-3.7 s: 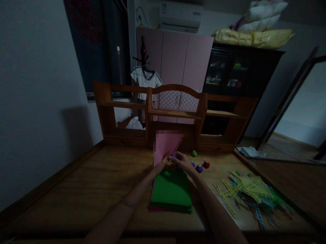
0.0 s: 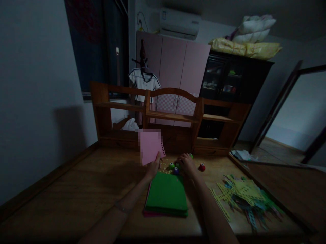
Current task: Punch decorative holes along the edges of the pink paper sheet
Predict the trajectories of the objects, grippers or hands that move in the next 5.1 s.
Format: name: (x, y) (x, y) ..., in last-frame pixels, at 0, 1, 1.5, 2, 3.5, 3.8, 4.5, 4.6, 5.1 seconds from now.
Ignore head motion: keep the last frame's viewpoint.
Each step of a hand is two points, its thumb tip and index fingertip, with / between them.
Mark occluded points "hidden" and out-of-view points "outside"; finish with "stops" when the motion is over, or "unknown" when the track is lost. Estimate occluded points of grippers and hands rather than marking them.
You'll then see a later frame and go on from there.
pink paper sheet: (151, 147) (151, 146) (151, 146) hidden (164, 147) (164, 147) (167, 144) stops
red craft punch: hidden hidden hidden (188, 153) hidden (183, 151) (180, 151) stops
right hand: (178, 160)/(178, 161) (179, 160)/(179, 161) (179, 161)/(179, 161) (186, 151)/(184, 148) unknown

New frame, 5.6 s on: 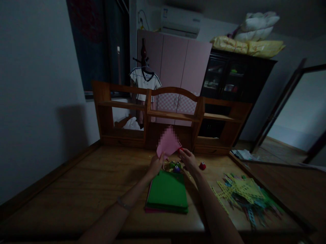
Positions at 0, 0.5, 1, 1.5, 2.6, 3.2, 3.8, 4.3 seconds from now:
pink paper sheet: (169, 143) (170, 144) (173, 146) stops

